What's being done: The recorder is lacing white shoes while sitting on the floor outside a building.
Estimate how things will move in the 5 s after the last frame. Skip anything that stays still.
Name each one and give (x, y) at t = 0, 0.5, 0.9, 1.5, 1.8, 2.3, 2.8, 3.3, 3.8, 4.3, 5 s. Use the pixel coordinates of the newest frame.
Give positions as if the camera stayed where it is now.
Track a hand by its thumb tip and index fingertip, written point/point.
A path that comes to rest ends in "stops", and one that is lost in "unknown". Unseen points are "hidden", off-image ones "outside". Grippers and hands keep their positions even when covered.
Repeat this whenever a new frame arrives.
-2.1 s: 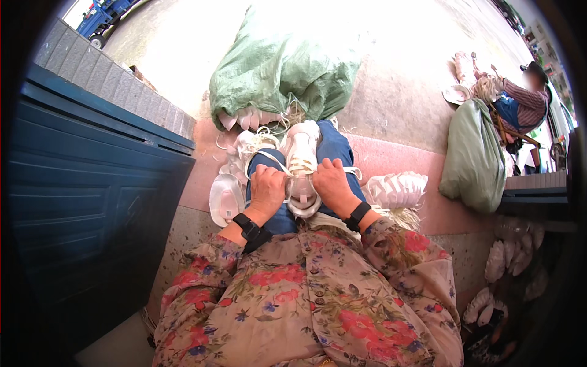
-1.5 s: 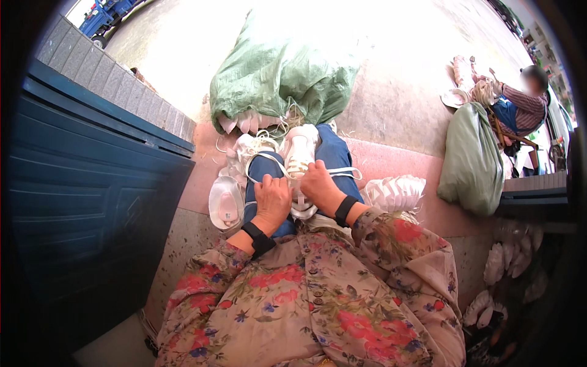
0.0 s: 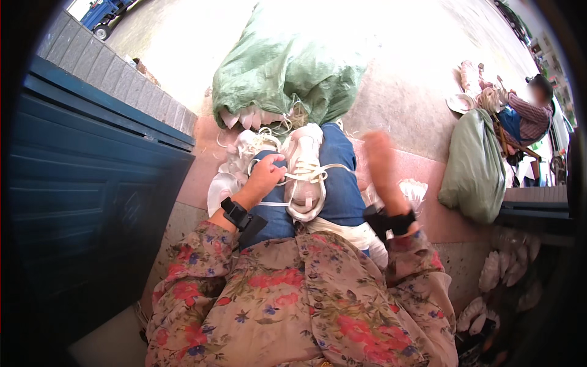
white shoelace: (307, 172) (307, 170) (305, 175) (319, 173) (307, 175) (306, 176) (301, 177) (303, 175) (305, 172) stops
left hand: (285, 170)/(283, 160) (283, 171)/(283, 160) (287, 171)/(288, 160) (312, 188)/(315, 191) (207, 124)/(215, 125) (284, 190)/(289, 184) (278, 186)/(280, 190) (282, 182)/(282, 183) (292, 194)/(290, 191) (294, 193)/(292, 192) (230, 166)/(226, 155)
right hand: (368, 140)/(364, 140) (298, 185)/(299, 185) (361, 152)/(352, 163) (390, 107)/(375, 110) (406, 136)/(404, 153) (331, 186)/(332, 188) (322, 189)/(322, 189) (323, 185)/(326, 186) (320, 190)/(320, 182) (325, 192)/(324, 192) (328, 218)/(331, 215)

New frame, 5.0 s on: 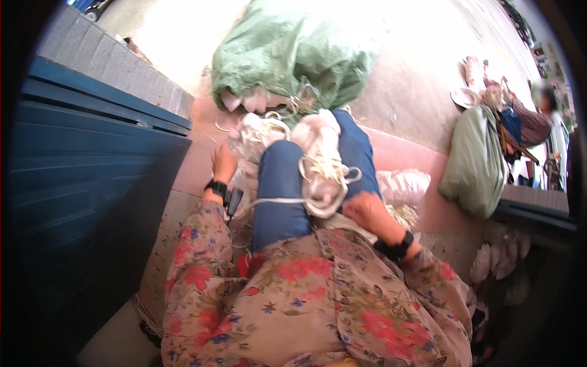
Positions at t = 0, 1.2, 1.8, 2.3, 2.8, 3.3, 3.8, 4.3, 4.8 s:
white shoe upper: hidden (211, 199) (268, 160) (334, 182) (329, 190) (325, 181) (328, 177) stops
white shoe upper: hidden (192, 170) (233, 174) (233, 192) stops
white shoelace: hidden hidden hidden hidden hidden (354, 203) (370, 204) (356, 200) (354, 195)
left hand: (234, 153)/(230, 142) (167, 170)/(167, 188) (238, 201)/(242, 199) (309, 193)/(294, 187) (301, 202)/(293, 201) (304, 197)/(299, 194) (317, 204)/(316, 202) (303, 161)/(301, 156) (322, 162)/(318, 158)
right hand: (346, 214)/(350, 212) (268, 213)/(266, 176) (283, 186)/(280, 188) (352, 175)/(351, 185) (338, 214)/(345, 204) (365, 174)/(360, 168) (380, 160)/(372, 148) (345, 168)/(342, 167) (340, 161)/(338, 162)

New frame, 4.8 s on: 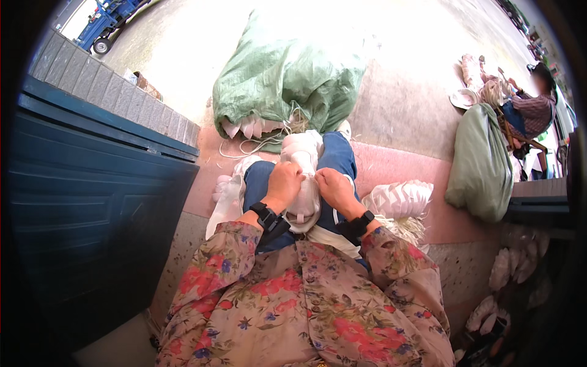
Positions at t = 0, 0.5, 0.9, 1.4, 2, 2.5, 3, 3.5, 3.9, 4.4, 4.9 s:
white shoelace: (336, 206) (348, 183) (348, 182) (345, 180) (346, 182) (293, 175) (306, 178) (316, 173) (312, 173) (302, 173) (304, 170)
left hand: (303, 178)/(298, 174) (302, 176)/(298, 172) (297, 182)/(294, 172) (297, 176)/(296, 170) (298, 178)/(299, 177) (102, 177)/(103, 174) (145, 157)/(146, 157) (309, 175)/(313, 180) (306, 174)/(308, 178) (285, 171)/(281, 173) (289, 178)/(287, 180)
right hand: (318, 175)/(318, 177) (312, 172)/(315, 175) (311, 176)/(310, 174) (306, 171)/(306, 166) (309, 176)/(308, 170) (395, 179)/(390, 175) (476, 153)/(471, 142) (323, 181)/(323, 182) (318, 175)/(317, 175) (314, 183)/(321, 181) (316, 183)/(319, 184)

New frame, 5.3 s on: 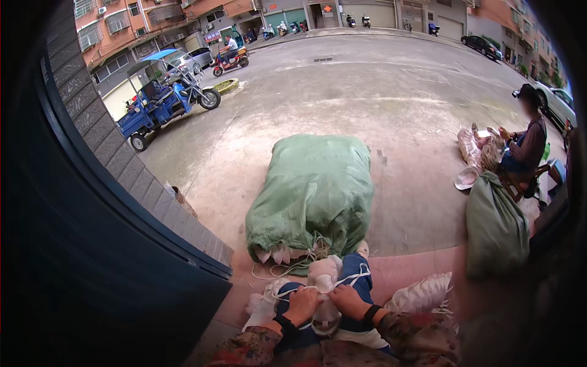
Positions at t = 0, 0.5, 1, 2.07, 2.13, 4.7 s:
white shoelace: (326, 289) (330, 286) (331, 285) (342, 283) (343, 284) (325, 294)
left hand: (319, 297)/(315, 297) (316, 298)/(313, 296) (315, 295)/(314, 295) (344, 286)/(344, 286) (339, 285)/(338, 285) (316, 291)/(313, 292)
right hand: (335, 301)/(333, 298) (320, 316)/(313, 310) (321, 301)/(322, 300) (355, 277)/(348, 277) (351, 280)/(345, 278) (530, 135)/(514, 138)

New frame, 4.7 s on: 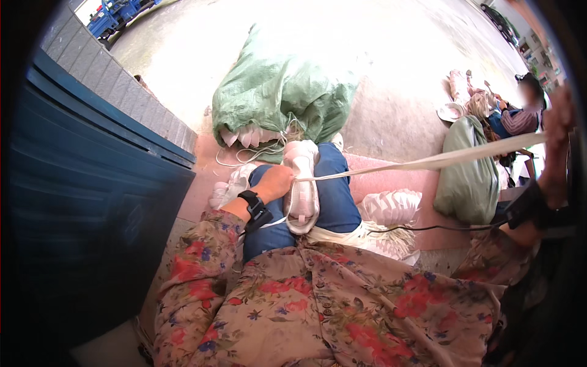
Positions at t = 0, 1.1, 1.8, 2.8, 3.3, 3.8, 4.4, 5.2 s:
white shoelace: (316, 178) (311, 180) (316, 181) (316, 181) (307, 178) (312, 182) (300, 181) (300, 179)
left hand: (291, 178)/(288, 180) (295, 175)/(295, 178) (297, 169)/(297, 174) (297, 174)/(293, 178) (281, 157)/(280, 161) (208, 105)/(204, 119) (250, 179)/(253, 182) (283, 183)/(281, 184)

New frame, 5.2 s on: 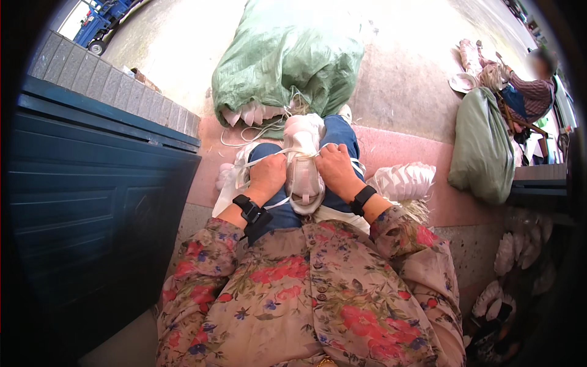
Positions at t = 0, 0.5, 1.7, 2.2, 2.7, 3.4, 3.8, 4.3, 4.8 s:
white shoelace: (303, 156) (308, 156) (319, 152) (330, 158) (325, 165) (308, 162) (315, 162) (309, 163) (339, 161)
left hand: (284, 161)/(283, 163) (293, 166)/(293, 165) (306, 153)/(303, 153) (328, 148)/(324, 142) (301, 162)/(300, 160) (273, 170)/(274, 166) (281, 173)/(286, 165) (278, 157)/(276, 155) (331, 159)/(337, 159)
right hand: (323, 165)/(322, 164) (322, 164)/(326, 164) (318, 172)/(316, 169) (410, 118)/(409, 115) (367, 133)/(366, 137) (300, 166)/(300, 168) (296, 168)/(299, 168) (496, 69)/(502, 85) unknown

